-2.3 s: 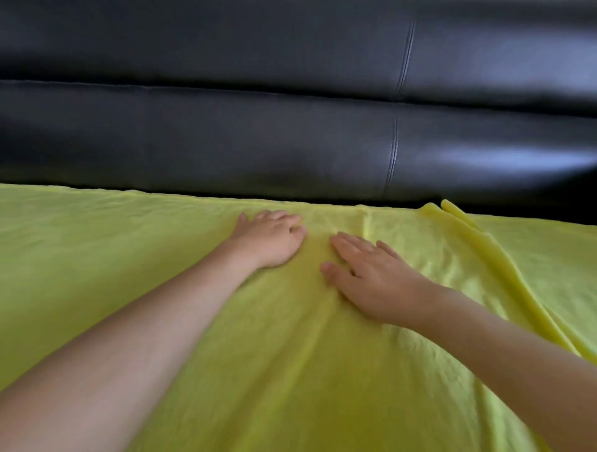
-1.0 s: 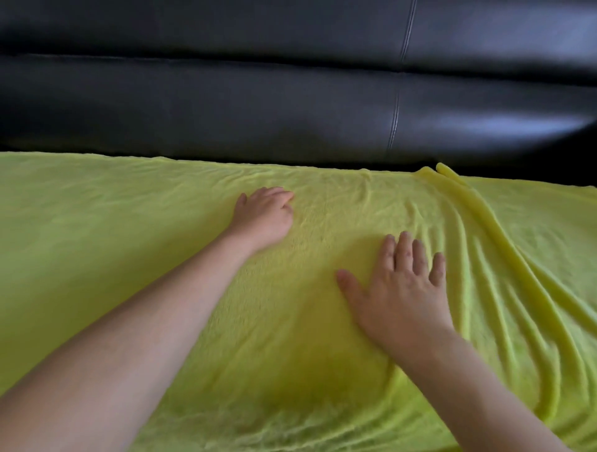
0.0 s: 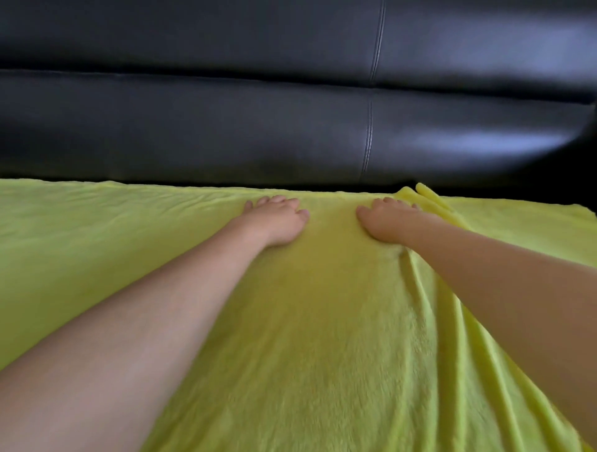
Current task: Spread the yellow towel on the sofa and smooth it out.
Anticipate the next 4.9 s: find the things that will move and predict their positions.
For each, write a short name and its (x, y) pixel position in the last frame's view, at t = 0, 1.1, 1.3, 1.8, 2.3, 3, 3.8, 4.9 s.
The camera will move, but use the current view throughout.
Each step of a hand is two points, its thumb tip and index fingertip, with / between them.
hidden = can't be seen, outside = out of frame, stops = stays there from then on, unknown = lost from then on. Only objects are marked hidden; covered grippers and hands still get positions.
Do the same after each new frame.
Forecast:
yellow towel: (289, 317) (326, 376) (343, 403) (375, 402) (404, 406) (414, 392) (399, 299) (417, 284)
left hand: (303, 208)/(295, 197) (353, 249)/(340, 233) (400, 295)/(374, 258) (403, 296)/(379, 252) (455, 309)/(427, 261) (455, 292)/(424, 250) (439, 211)/(413, 200) (437, 208)/(409, 213)
right hand: (362, 205)/(376, 202) (393, 320)/(395, 267) (452, 309)/(453, 264) (520, 308)/(522, 268) (592, 307)/(588, 273) (516, 292)/(506, 249) (489, 209)/(480, 205) (483, 205)/(476, 196)

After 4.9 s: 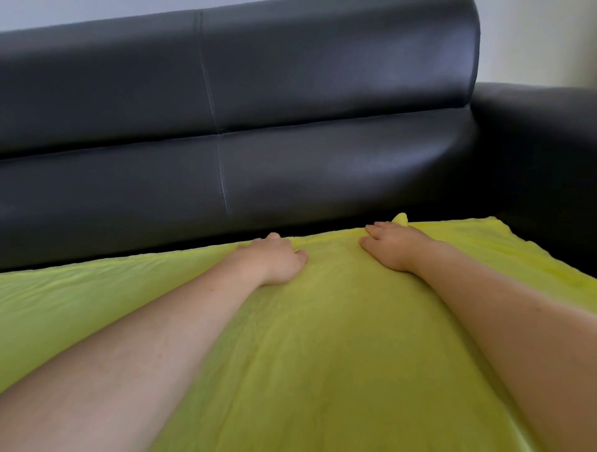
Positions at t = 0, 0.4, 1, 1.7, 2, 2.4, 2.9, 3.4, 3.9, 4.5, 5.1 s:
yellow towel: (298, 340) (309, 326) (311, 320) (337, 326) (348, 328) (352, 329) (398, 337) (433, 379) outside (439, 393) (447, 325)
left hand: (302, 249)/(286, 256) (291, 234)/(298, 243) (315, 234)/(309, 245) (365, 244)/(352, 229) (365, 245)/(351, 229) (366, 244)/(353, 229) (433, 249)/(413, 230) (436, 250)/(415, 232) outside/(523, 324) (511, 313)/(478, 269) (497, 203)/(506, 189)
right hand: (362, 235)/(365, 223) (375, 227)/(372, 229) (378, 217)/(368, 216) (394, 196)/(384, 198) (417, 234)/(410, 226) (456, 226)/(451, 220) (460, 229)/(452, 218) (555, 346)/(525, 295) outside/(596, 286) (557, 302)/(542, 277) (530, 264)/(515, 254)

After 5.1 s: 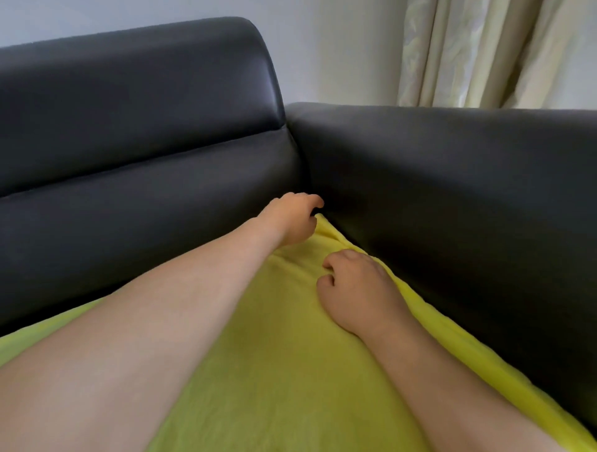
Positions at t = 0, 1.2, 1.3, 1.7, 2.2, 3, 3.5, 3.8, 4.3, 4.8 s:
yellow towel: (280, 345) (273, 372) (272, 376) (268, 379) (265, 375) (263, 375) (283, 339) (289, 345) (245, 344) (242, 336)
left hand: (311, 214)/(322, 199) (270, 250)/(269, 255) (260, 244)/(258, 251) (263, 250)/(266, 250) (234, 237)/(239, 239) (265, 237)/(269, 239) (293, 174)/(293, 188) (306, 200)/(300, 205) (263, 190)/(262, 198) (214, 116)/(226, 118)
right hand: (324, 271)/(323, 261) (317, 260)/(327, 264) (319, 260)/(328, 266) (313, 274)/(321, 268) (318, 264)/(333, 276) (350, 285)/(352, 283) (381, 264)/(386, 268) (394, 272)/(378, 266) (322, 261)/(341, 255) (321, 233)/(324, 251)

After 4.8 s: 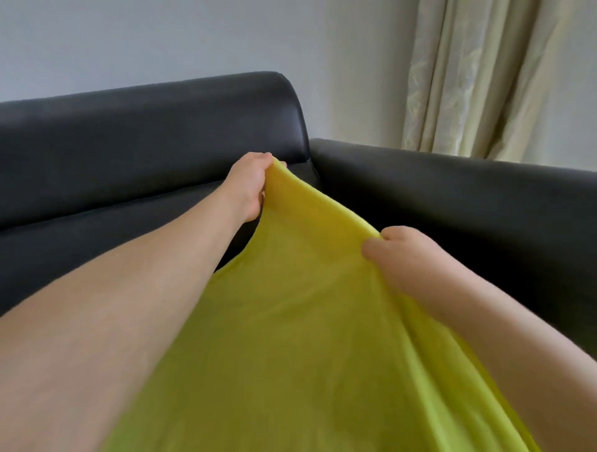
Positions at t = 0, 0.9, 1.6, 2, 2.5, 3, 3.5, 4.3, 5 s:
yellow towel: (294, 331) (329, 347) (279, 350) (245, 363) (250, 360) (227, 366) (216, 367) (249, 379) (296, 430)
left hand: (268, 155)/(275, 156) (331, 221)/(327, 221) (262, 286)/(259, 268) (250, 293)/(249, 277) (249, 292)/(245, 275) (249, 290)/(245, 275) (152, 302)/(152, 313) (265, 304)/(256, 284) (370, 299)/(372, 279)
right hand: (365, 248)/(366, 261) (410, 299)/(403, 282) (338, 262)/(343, 261) (298, 264)/(309, 248) (314, 258)/(323, 250) (324, 251)/(323, 255) (323, 252)/(322, 257) (309, 242)/(316, 245) (427, 332)/(407, 307)

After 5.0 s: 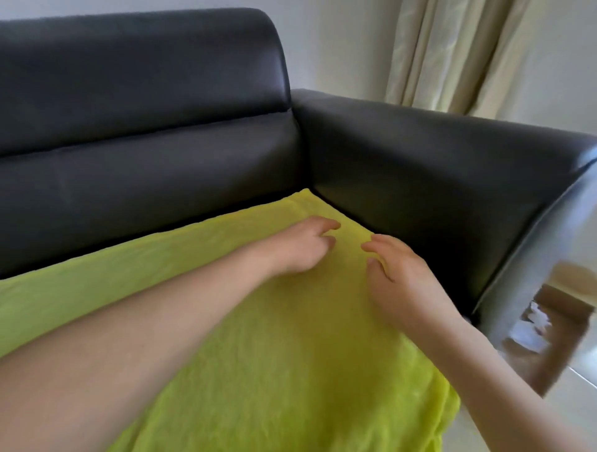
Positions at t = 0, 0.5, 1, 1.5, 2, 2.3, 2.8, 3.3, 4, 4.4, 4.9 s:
yellow towel: (261, 331) (304, 357) (307, 369) (302, 371) (307, 369) (308, 367) (312, 367) (307, 364) (262, 339) (254, 312) (252, 297)
left hand: (330, 234)/(335, 220) (381, 254)/(367, 237) (385, 257)/(367, 235) (384, 257)/(369, 236) (384, 257)/(371, 237) (386, 257)/(370, 236) (388, 259)/(371, 236) (390, 258)/(369, 235) (289, 232)/(275, 221) (275, 240)/(262, 224) (226, 217)/(230, 223)
right hand: (370, 256)/(359, 239) (447, 337)/(454, 356) (453, 334)/(440, 359) (445, 377)/(461, 381) (499, 323)/(473, 336) (468, 335)/(494, 376) (452, 326)/(473, 347) (483, 341)/(487, 353) (342, 249)/(348, 228) (296, 217)/(309, 205) (303, 212)/(309, 212)

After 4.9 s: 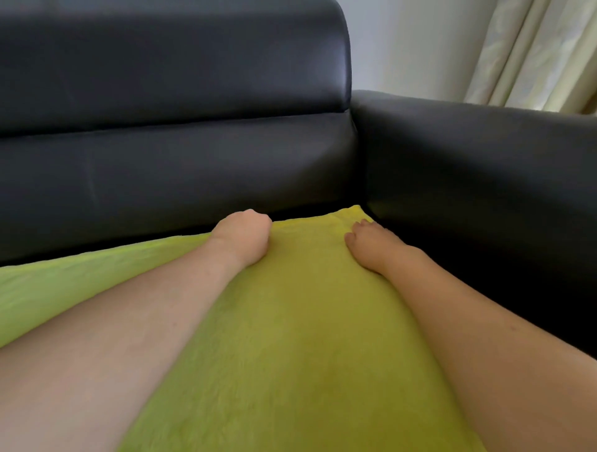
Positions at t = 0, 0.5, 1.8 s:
yellow towel: (275, 331) (271, 321) outside
left hand: (258, 228)/(261, 236) (254, 218)/(262, 227) (118, 309)/(122, 281)
right hand: (351, 233)/(356, 233) (359, 230)/(359, 228) (194, 319)/(224, 275)

